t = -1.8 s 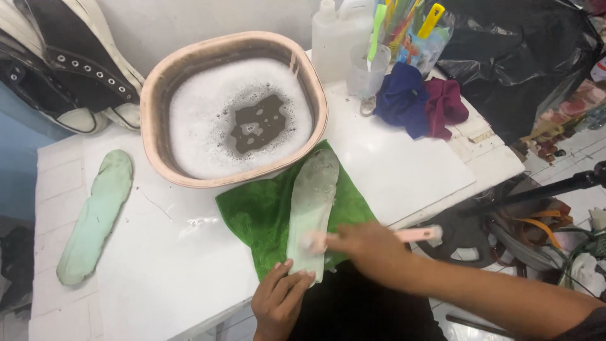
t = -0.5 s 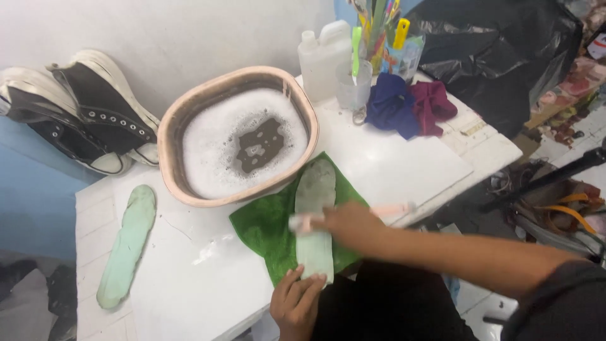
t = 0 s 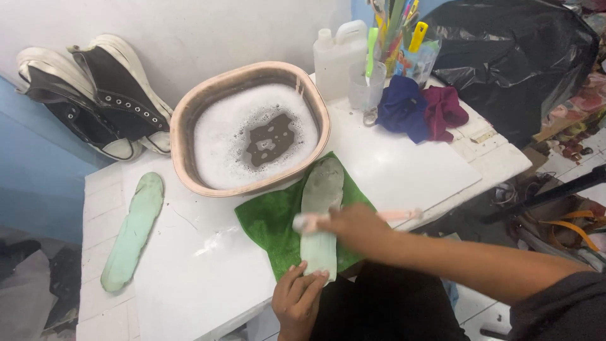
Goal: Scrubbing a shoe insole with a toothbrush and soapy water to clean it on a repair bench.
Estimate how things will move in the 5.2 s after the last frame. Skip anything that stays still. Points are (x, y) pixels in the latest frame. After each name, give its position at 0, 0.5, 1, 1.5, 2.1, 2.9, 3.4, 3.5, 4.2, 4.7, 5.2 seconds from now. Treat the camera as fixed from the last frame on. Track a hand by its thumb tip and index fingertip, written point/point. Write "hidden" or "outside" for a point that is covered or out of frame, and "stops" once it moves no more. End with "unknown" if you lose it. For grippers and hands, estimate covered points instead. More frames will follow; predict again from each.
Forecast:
pink long-handled brush: (358, 219) (374, 185) (373, 204) (379, 235) (375, 237) (369, 254) (376, 229) (376, 249) (389, 198) (385, 206) (374, 232)
pale green insole with dirty gray toe: (320, 220) (319, 219) (324, 219) (321, 221) (326, 207) (323, 213) (323, 211) (325, 211) (325, 213) (324, 217) (325, 212)
left hand: (321, 274)/(325, 278) (325, 275)/(325, 275) (301, 250)/(300, 240) (309, 241)/(302, 219) (310, 213)/(316, 206) (310, 217)/(314, 214) (309, 214)/(313, 209) (307, 215)/(313, 211) (311, 219)/(306, 205) (312, 222)/(303, 209) (323, 269)/(326, 266)
right hand: (340, 225)/(326, 223) (346, 188)/(338, 185) (361, 209)/(358, 209) (349, 242)/(351, 243) (346, 254)/(331, 255) (346, 259)/(327, 253) (349, 241)/(333, 236) (343, 255)/(331, 250) (367, 212)/(339, 208) (366, 216)/(347, 212) (355, 239)/(337, 235)

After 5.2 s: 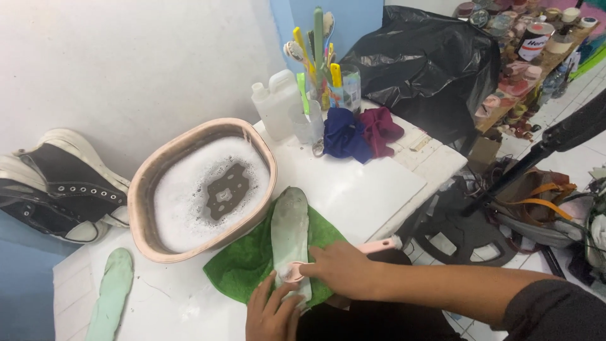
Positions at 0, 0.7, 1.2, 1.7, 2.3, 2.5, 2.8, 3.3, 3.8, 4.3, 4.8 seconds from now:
pink long-handled brush: (341, 257) (346, 233) (336, 222) (312, 189) (253, 154) (263, 162) (314, 217) (332, 230) (327, 221) (330, 211) (340, 202)
pale green insole with dirty gray toe: (290, 248) (289, 253) (289, 254) (288, 256) (285, 263) (288, 277) (288, 286) (292, 279) (288, 276) stops
left hand: (298, 306)/(300, 302) (298, 314)/(296, 298) (299, 315)/(295, 297) (299, 311)/(296, 297) (301, 320)/(296, 312) (300, 333)/(296, 327) (290, 308)/(287, 292) (306, 297)/(290, 272) stops
right hand: (325, 267)/(307, 268) (329, 244)/(308, 245) (321, 238)/(298, 237) (272, 212)/(270, 210) (220, 174)/(226, 179) (227, 184)/(225, 184) (288, 234)/(264, 233) (318, 239)/(290, 236) (311, 235)/(286, 230) (314, 230)/(288, 224) (323, 204)/(297, 202)

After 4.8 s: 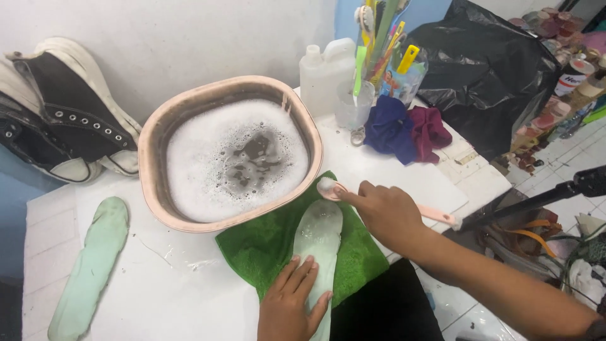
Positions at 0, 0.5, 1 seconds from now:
pink long-handled brush: (388, 204) (380, 237) (397, 199)
right hand: (367, 201)/(339, 192) (356, 242)/(329, 240) (376, 198)/(351, 191)

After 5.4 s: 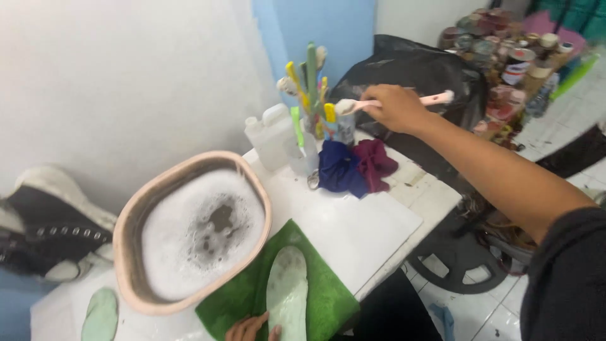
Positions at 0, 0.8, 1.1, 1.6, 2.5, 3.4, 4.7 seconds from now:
pink long-handled brush: (395, 102) (330, 263) (319, 289) (323, 288) (326, 283) (333, 258) (320, 286)
pale green insole with dirty gray toe: (287, 305) (289, 318) (291, 315) (290, 318) (290, 319) (291, 311) (288, 314)
left hand: (279, 326)/(266, 316) (298, 330)/(281, 318) (305, 321)/(280, 305) stops
right hand: (367, 106)/(363, 103) (307, 274)/(294, 262) (305, 301)/(278, 282) (313, 300)/(278, 278) (316, 289)/(280, 274) (324, 259)/(293, 249) (310, 298)/(274, 284)

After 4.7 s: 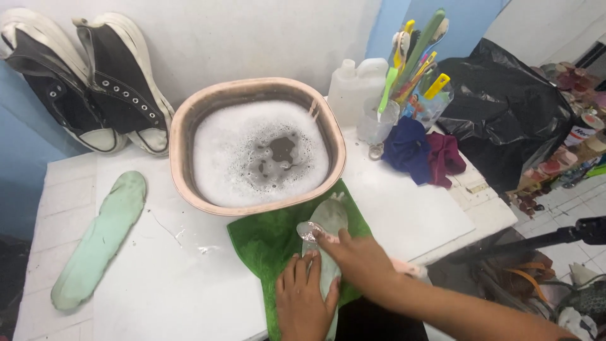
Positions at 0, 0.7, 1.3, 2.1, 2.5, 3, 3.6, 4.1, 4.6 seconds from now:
pink long-handled brush: (362, 252) (375, 230) (379, 248) (377, 207) (389, 190) (379, 204) (389, 203) (375, 208) (385, 199)
pale green insole with dirty gray toe: (323, 265) (323, 266) (322, 258) (325, 256) (296, 264) (298, 265) stops
left hand: (337, 278)/(316, 255) (336, 280)/(317, 254) (336, 280)/(317, 256) (346, 269)/(310, 241) (310, 276)/(310, 238) (335, 251)/(312, 225) (332, 259)/(311, 227) stops
right hand: (344, 260)/(318, 233) (362, 233)/(333, 211) (368, 253)/(334, 235) (365, 208)/(349, 207) (378, 194)/(379, 203) (338, 212)/(352, 214) (354, 205)/(375, 211) (341, 210)/(349, 208) (360, 193)/(374, 201)

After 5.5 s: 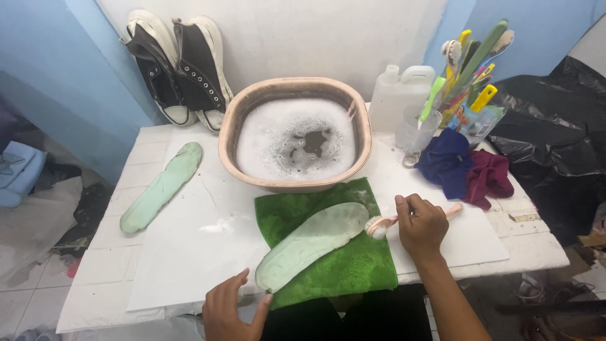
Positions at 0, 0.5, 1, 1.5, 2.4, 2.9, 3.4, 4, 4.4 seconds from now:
pink long-handled brush: (414, 218) (414, 223) (415, 226) (419, 214) (384, 250) (390, 250) (394, 228) (371, 248) (399, 229)
pale green insole with dirty gray toe: (309, 243) (317, 243) (321, 235) (332, 240) (326, 235) (325, 244) (330, 249) stops
left hand: (269, 299)/(248, 273) (283, 294)/(280, 274) (286, 284)/(280, 266) (306, 301)/(294, 276) (294, 274)/(308, 270) (302, 297)/(305, 282) (304, 301)/(305, 284) (304, 294)/(305, 283) (307, 296)/(304, 283)
right hand: (400, 197)/(406, 215) (399, 198)/(404, 216) (396, 202)/(404, 220) (394, 203)/(402, 214) (357, 244)/(352, 226) (369, 240)/(364, 226) (384, 228)/(356, 212) (362, 243)/(338, 221) (384, 235)/(355, 218)

